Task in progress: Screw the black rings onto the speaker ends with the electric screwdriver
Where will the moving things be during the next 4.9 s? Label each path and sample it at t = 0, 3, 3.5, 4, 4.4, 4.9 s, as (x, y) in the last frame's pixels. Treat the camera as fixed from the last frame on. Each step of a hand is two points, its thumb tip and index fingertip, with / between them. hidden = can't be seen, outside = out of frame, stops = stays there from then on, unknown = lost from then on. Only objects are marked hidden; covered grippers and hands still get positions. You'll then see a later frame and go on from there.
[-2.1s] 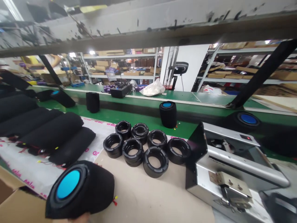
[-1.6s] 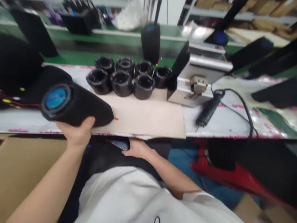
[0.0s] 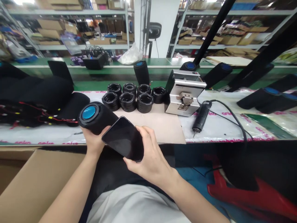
black cylindrical speaker with blue end: (98, 119) (111, 120) (120, 118) (130, 116) (130, 114) (133, 117)
left hand: (111, 124)/(94, 114) (122, 126)/(98, 112) unknown

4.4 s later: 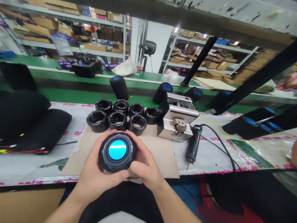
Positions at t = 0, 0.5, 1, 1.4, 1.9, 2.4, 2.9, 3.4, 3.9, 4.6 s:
black cylindrical speaker with blue end: (117, 152) (121, 152) (118, 154) (120, 153) (119, 155) (101, 141) (113, 142) (114, 142) stops
black plastic ring: (137, 121) (137, 121) (137, 121) (137, 121) (137, 122) (144, 149) (149, 151) (149, 149) (114, 130) (113, 138)
left hand: (132, 167)/(116, 133) (128, 169)/(113, 132) (119, 184)/(122, 131) (119, 187)/(124, 131) (122, 179)/(124, 132) (107, 160)/(105, 120) (121, 161)/(116, 124) (122, 162)/(118, 122) (123, 164)/(123, 119) (122, 166)/(119, 122)
right hand: (128, 169)/(127, 133) (134, 154)/(133, 134) (130, 166)/(123, 134) (134, 161)/(129, 136) (139, 130)/(139, 125) (151, 158)/(149, 151) (144, 163)/(148, 140) (147, 155)/(156, 140) (122, 152)/(113, 107) (116, 164)/(110, 113)

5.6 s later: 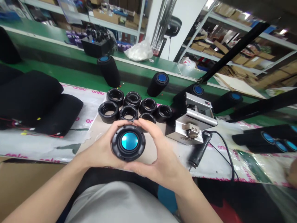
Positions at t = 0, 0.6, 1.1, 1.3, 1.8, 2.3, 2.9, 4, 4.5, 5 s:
black cylindrical speaker with blue end: (129, 143) (129, 142) (128, 144) (128, 143) (127, 144) (125, 150) (175, 147) stops
black plastic ring: (128, 143) (128, 142) (128, 144) (128, 143) (127, 144) (124, 151) (175, 147) stops
black corded electric screwdriver: (200, 149) (200, 149) (200, 149) (200, 149) (200, 149) (204, 150) outside hidden hidden outside
left hand: (133, 168)/(131, 123) (135, 168)/(131, 123) (133, 167)/(131, 124) (132, 169)/(129, 124) (138, 156)/(132, 122) (127, 159)/(126, 130) (180, 155)/(179, 131) (185, 156)/(179, 130) (186, 156)/(181, 131) (185, 157)/(179, 130)
right hand: (121, 171)/(137, 120) (121, 165)/(139, 121) (126, 159)/(138, 121) (125, 161)/(128, 125) (137, 171)/(149, 124) (204, 143)/(209, 141) outside/(296, 132) unknown

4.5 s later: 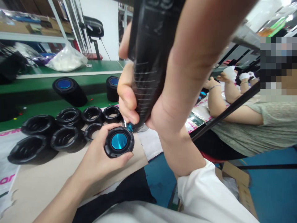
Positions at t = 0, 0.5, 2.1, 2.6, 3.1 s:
black corded electric screwdriver: hidden (127, 67) (143, 52) hidden hidden
left hand: (128, 148)/(119, 127) (129, 148)/(119, 126) (130, 150)/(119, 130) (133, 151)/(124, 143) (129, 150)/(118, 130)

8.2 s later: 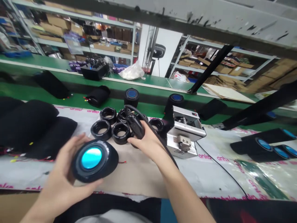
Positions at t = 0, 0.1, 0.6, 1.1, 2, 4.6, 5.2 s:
black cylindrical speaker with blue end: (95, 160) (98, 162) (100, 161) (100, 162) (116, 160) hidden (126, 163)
black plastic ring: (121, 131) (121, 131) (117, 131) (118, 133) (116, 159) hidden (126, 162)
black corded electric screwdriver: (136, 127) (127, 126) (120, 127) (138, 133) (138, 150) (225, 183) (154, 155)
left hand: (105, 176)/(88, 137) (107, 174)/(92, 139) (105, 180)/(103, 138) (103, 181)/(108, 136) (123, 180)/(121, 140) unknown
right hand: (129, 140)/(133, 127) (122, 141)/(127, 125) (117, 139)/(122, 124) (119, 141)/(132, 126) (120, 179)/(126, 141) (212, 182)/(197, 163) (130, 180)/(137, 144)

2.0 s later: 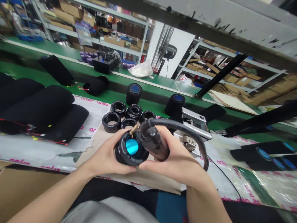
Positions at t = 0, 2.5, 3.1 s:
black cylindrical speaker with blue end: (130, 149) hidden (140, 153)
black plastic ring: (134, 147) hidden (141, 152)
black corded electric screwdriver: (154, 142) (233, 180) (167, 149)
right hand: (138, 165)/(142, 133) (223, 177)/(206, 161) (146, 167)/(151, 138)

